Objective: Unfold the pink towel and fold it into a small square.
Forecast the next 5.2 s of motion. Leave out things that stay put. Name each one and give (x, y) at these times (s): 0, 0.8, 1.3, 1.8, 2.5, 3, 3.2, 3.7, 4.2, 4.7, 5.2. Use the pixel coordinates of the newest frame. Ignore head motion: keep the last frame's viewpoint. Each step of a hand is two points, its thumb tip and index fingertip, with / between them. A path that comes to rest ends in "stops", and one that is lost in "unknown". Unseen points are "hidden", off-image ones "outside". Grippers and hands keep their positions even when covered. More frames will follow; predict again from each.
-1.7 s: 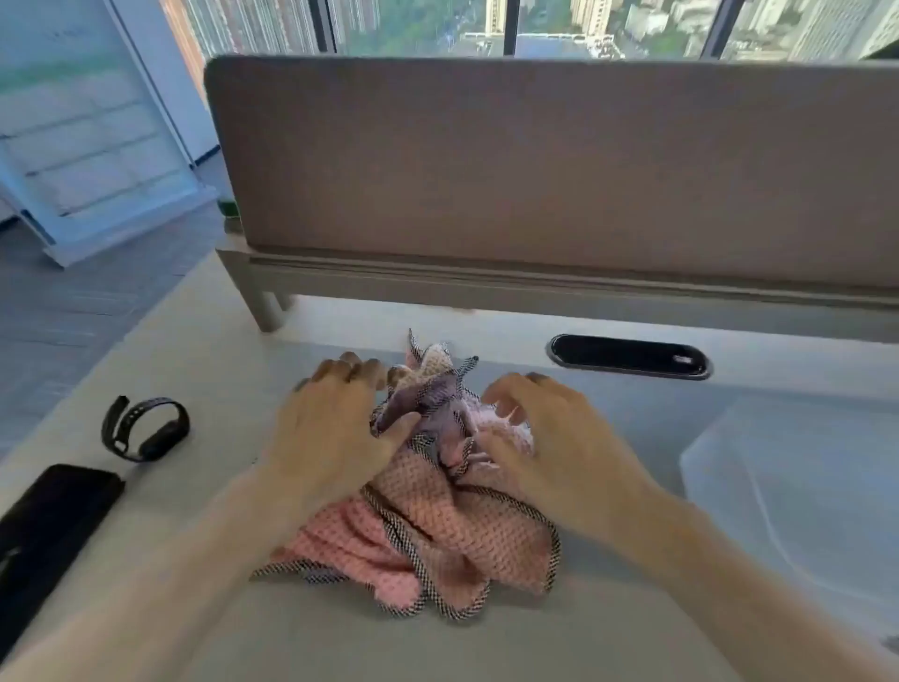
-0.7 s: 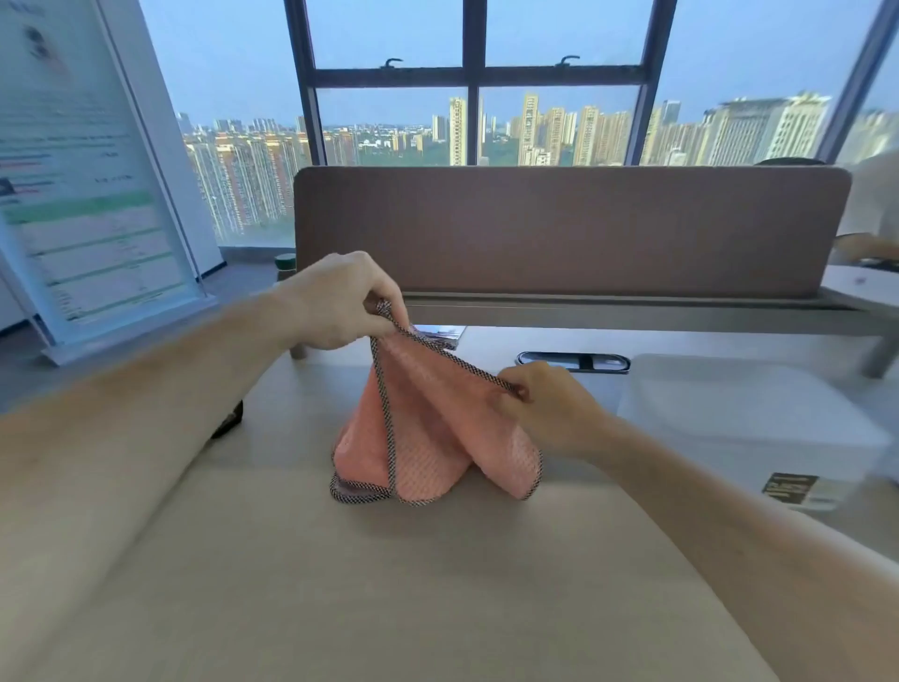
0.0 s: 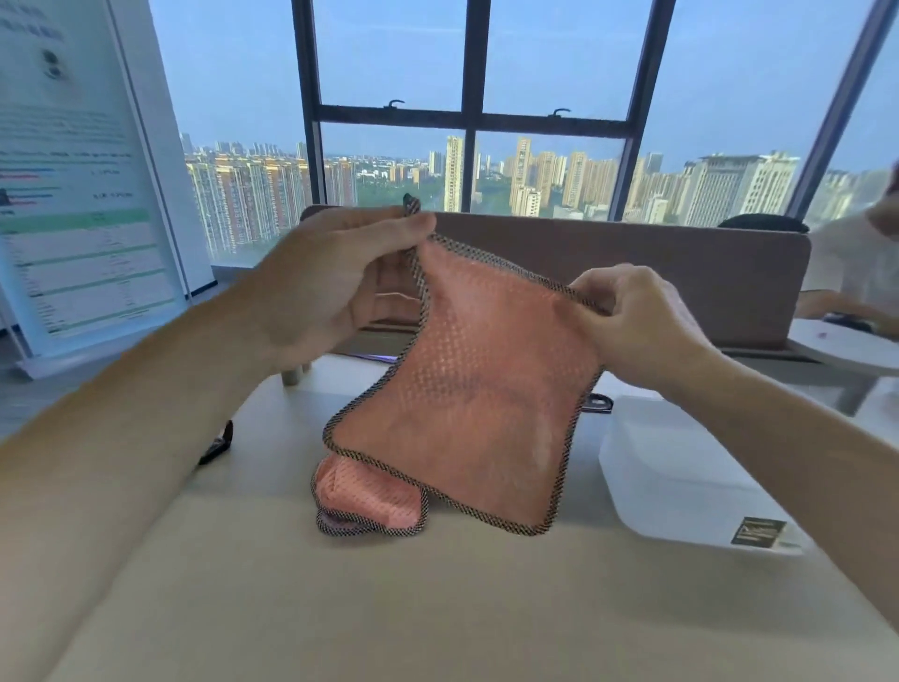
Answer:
salmon pink towel with checkered trim: (471, 387) (600, 470) outside outside outside outside outside outside (547, 619) (535, 605) (535, 599)
left hand: (429, 228)/(433, 255) (542, 481)/(546, 459) (590, 452)/(584, 407) (375, 368)/(388, 378) (440, 532)/(443, 507) (533, 655)/(491, 555) outside/(493, 673) outside (430, 572)/(440, 576) (450, 550)/(444, 558) (454, 541)/(445, 549)
right hand: (559, 300)/(561, 311) (649, 384)/(610, 357) (741, 393)/(719, 359) outside (659, 550)/(644, 528) (548, 678)/(555, 573) outside outside (688, 620)/(677, 596) (622, 563)/(623, 560) (616, 557)/(615, 546)

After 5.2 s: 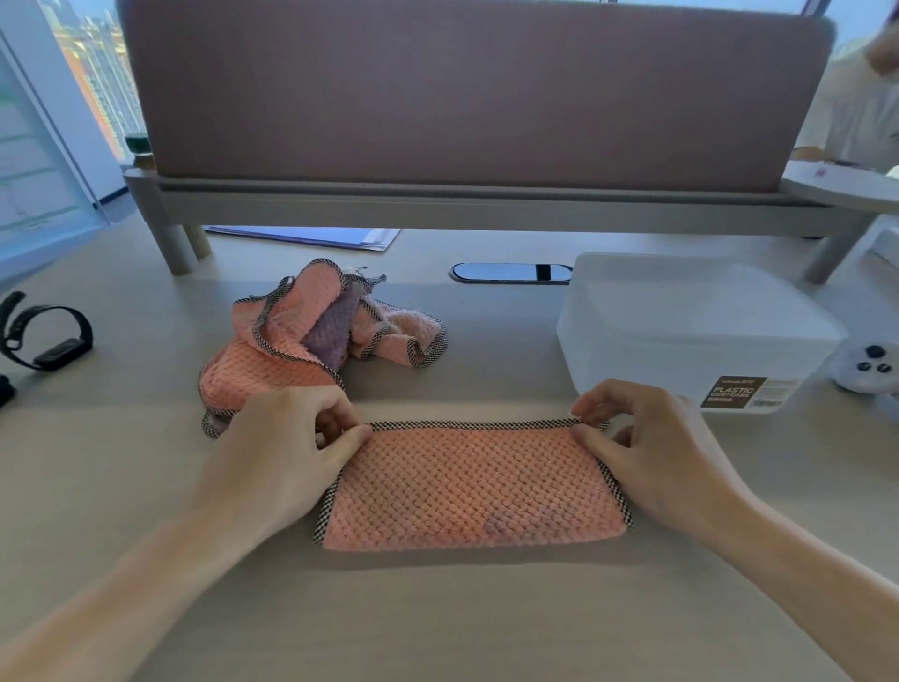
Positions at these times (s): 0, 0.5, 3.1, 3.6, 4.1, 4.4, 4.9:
salmon pink towel with checkered trim: (472, 485) (478, 477) (535, 555) (521, 541) (526, 550) (527, 550) (505, 527)
left hand: (373, 431)/(358, 441) (475, 488)/(467, 405) (571, 484)/(577, 502) (597, 459)/(553, 474) (599, 468)/(561, 474) (585, 445)/(555, 435) (543, 593)/(507, 454)
right hand: (568, 431)/(568, 420) (493, 482)/(486, 402) (631, 543)/(626, 587) (625, 551)/(650, 650) (631, 569)/(685, 671) (623, 577)/(695, 655) (528, 546)/(547, 444)

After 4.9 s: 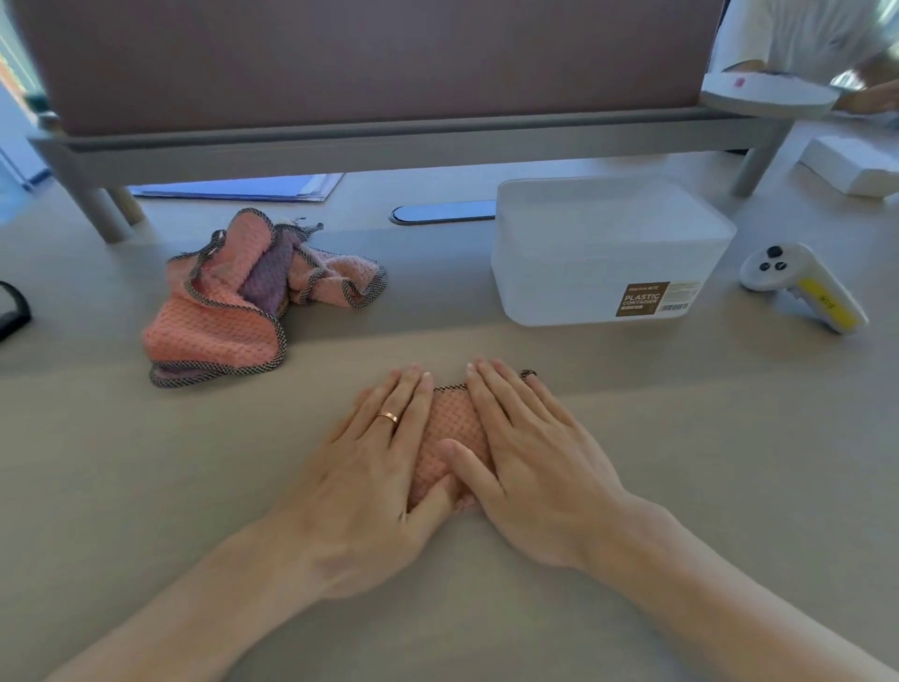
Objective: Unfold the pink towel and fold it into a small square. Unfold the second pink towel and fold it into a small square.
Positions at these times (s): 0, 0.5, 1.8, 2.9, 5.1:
bright pink towel with checkered trim: (214, 309) (214, 309) (314, 465) (134, 432) (219, 531)
left hand: (456, 474)/(430, 369) (413, 443)/(421, 363) (263, 336)/(270, 285) (114, 277)/(109, 278) outside
right hand: (442, 439)/(468, 358) (432, 453)/(452, 396) (272, 226)/(253, 209) (235, 295)/(328, 322) (371, 596)/(379, 608)

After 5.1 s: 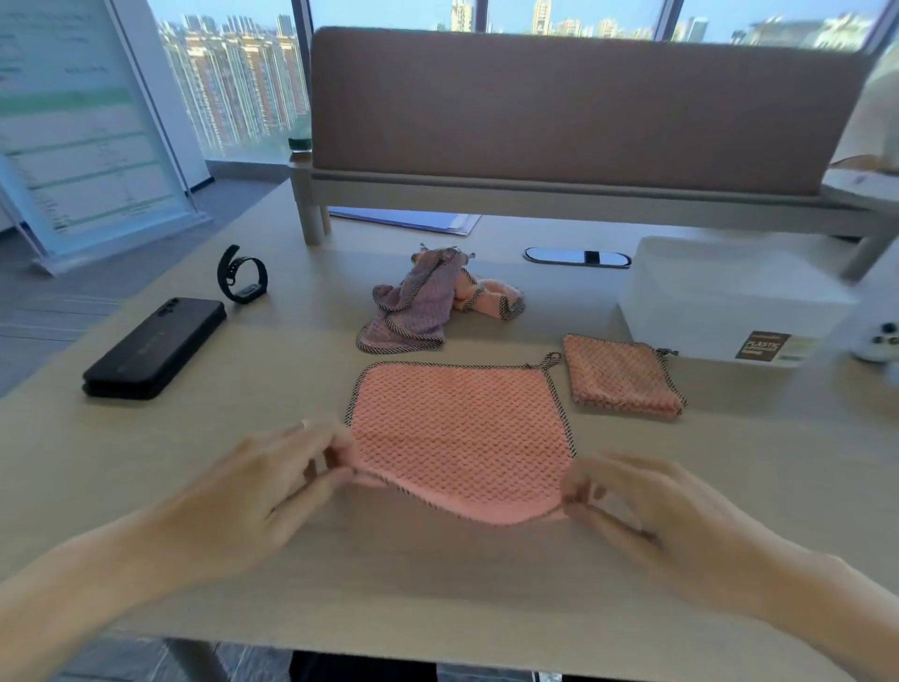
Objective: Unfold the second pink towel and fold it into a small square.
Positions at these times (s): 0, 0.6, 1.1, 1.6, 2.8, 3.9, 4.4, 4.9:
bright pink towel with checkered trim: (461, 439) (460, 401) (459, 398) (448, 396) (513, 404) (528, 411) (513, 401) (516, 403)
left hand: (358, 479)/(361, 475) (390, 360)/(389, 361) (387, 365)/(387, 364) (391, 361)/(383, 354) (530, 360)/(534, 358) (548, 346)/(554, 335) (492, 367)/(470, 334) (556, 380)/(524, 365)
right hand: (570, 501)/(574, 510) (538, 364)/(541, 367) (538, 353)/(542, 333) (441, 416)/(470, 351) (556, 385)/(557, 419) (553, 400)/(561, 378) (516, 458)/(545, 386) (518, 454)/(547, 400)

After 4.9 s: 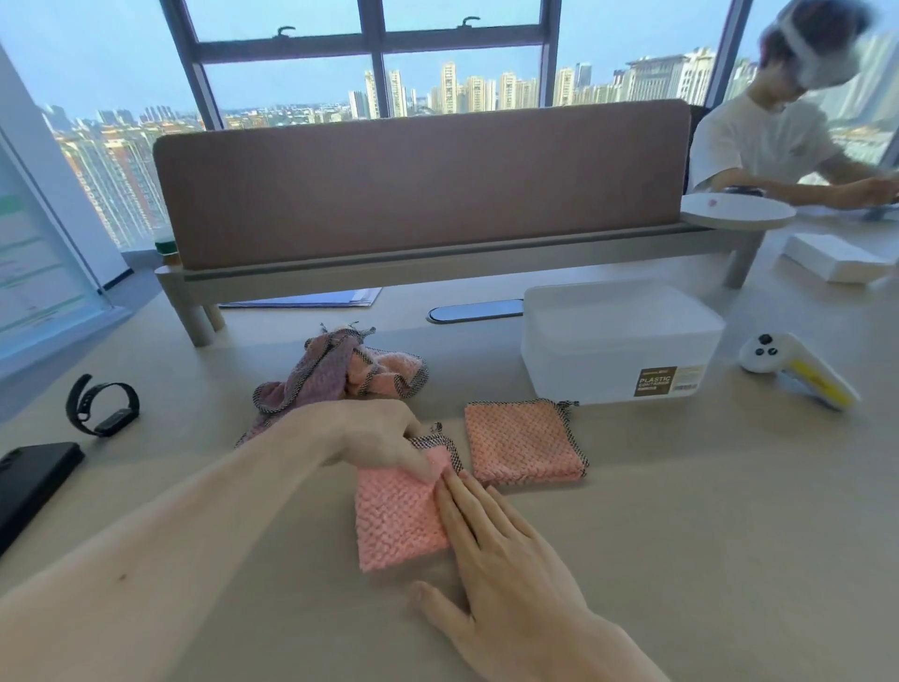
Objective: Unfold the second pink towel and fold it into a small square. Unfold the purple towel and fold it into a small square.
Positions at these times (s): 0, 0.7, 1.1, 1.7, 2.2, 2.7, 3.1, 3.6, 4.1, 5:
bright pink towel with checkered trim: (403, 509) (532, 421) (523, 431) (541, 440) (519, 439) stops
purple towel with checkered trim: (306, 380) (306, 380) (306, 380) (306, 380) (317, 390) (278, 376) (256, 450) (214, 511) (340, 508) (322, 578)
left hand: (446, 471)/(410, 461) (553, 383)/(538, 373) (533, 393)/(518, 389) (544, 419)/(528, 384) (327, 378)/(309, 363) (264, 285)/(271, 301) (245, 244)/(296, 258) (143, 331)/(153, 360) (170, 346)/(171, 357) outside/(243, 638)
right hand: (409, 573)/(446, 490) (568, 411)/(570, 422) (566, 425)/(573, 435) (562, 429)/(575, 417) (537, 468)/(546, 420) (477, 403)/(483, 379) (297, 333)/(270, 252) (381, 431)/(399, 427) (399, 305)/(409, 318) (392, 625)/(391, 549)

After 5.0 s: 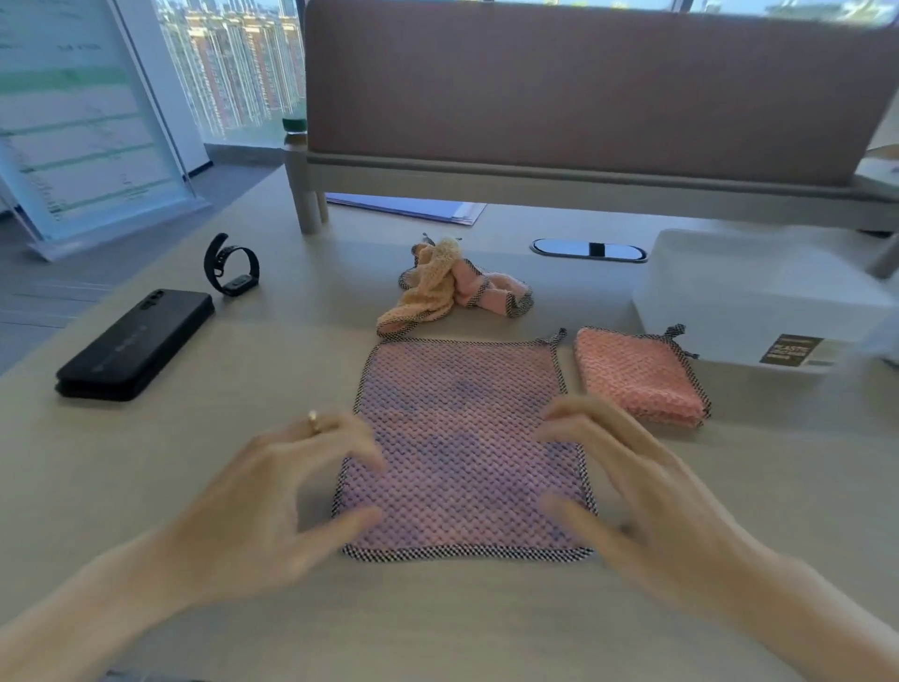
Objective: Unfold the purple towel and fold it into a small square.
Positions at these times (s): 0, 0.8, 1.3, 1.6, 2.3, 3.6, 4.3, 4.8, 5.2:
purple towel with checkered trim: (464, 447) (473, 490) (461, 449) (463, 445) (442, 444) (463, 444) (472, 428) (511, 427) (514, 437)
left hand: (388, 524)/(396, 477) (342, 556)/(360, 560) (370, 397)/(372, 400) (373, 383)/(370, 388) (396, 390)/(395, 379) (383, 396)/(368, 398) (432, 367)/(431, 379) (520, 353)/(518, 363) (530, 372)/(524, 372)
right hand: (533, 499)/(528, 438) (633, 554)/(611, 537) (535, 394)/(538, 392) (543, 386)/(550, 385) (491, 414)/(505, 373) (390, 551)/(420, 416) (397, 514)/(411, 492) (572, 426)/(577, 488) (567, 456)/(572, 493)

